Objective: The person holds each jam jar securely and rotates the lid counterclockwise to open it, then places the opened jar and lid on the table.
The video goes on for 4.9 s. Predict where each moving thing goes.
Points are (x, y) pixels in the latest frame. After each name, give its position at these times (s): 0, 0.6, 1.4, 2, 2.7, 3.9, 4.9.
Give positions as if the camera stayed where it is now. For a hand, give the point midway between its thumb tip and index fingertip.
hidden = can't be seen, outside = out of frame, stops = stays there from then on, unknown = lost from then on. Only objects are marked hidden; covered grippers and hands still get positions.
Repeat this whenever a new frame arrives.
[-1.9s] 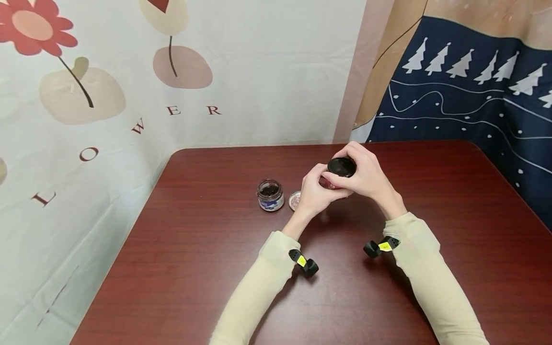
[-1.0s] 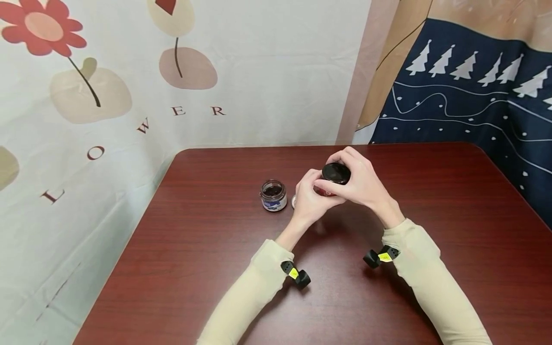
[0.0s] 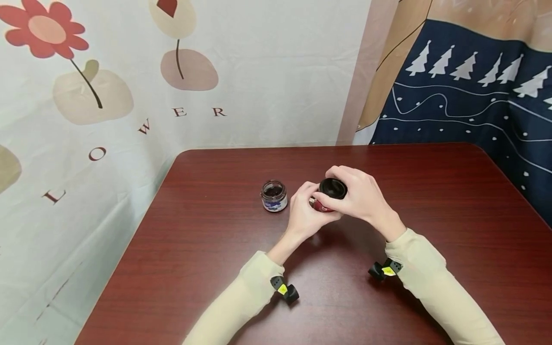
left hand: (329, 201) (326, 206) (331, 213) (324, 202) (326, 212) (322, 204) (323, 209)
right hand: (315, 190) (311, 192) (312, 203) (314, 195) (314, 198) (314, 189) (315, 196)

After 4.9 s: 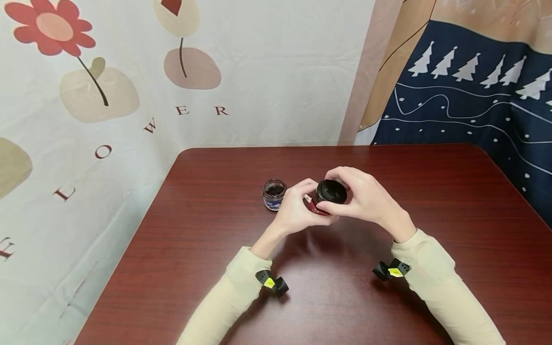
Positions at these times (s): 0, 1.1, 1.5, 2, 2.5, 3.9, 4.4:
glass jar of red jam: (322, 202) (321, 207) (319, 206) (310, 208) (304, 209) (295, 217) (296, 215)
black jar lid with white lining: (332, 192) (335, 192) (343, 190) (334, 188) (334, 194) (336, 218) (340, 223)
left hand: (325, 208) (322, 216) (320, 215) (311, 215) (305, 219) (295, 223) (297, 222)
right hand: (317, 195) (319, 193) (326, 189) (323, 192) (324, 199) (327, 220) (334, 226)

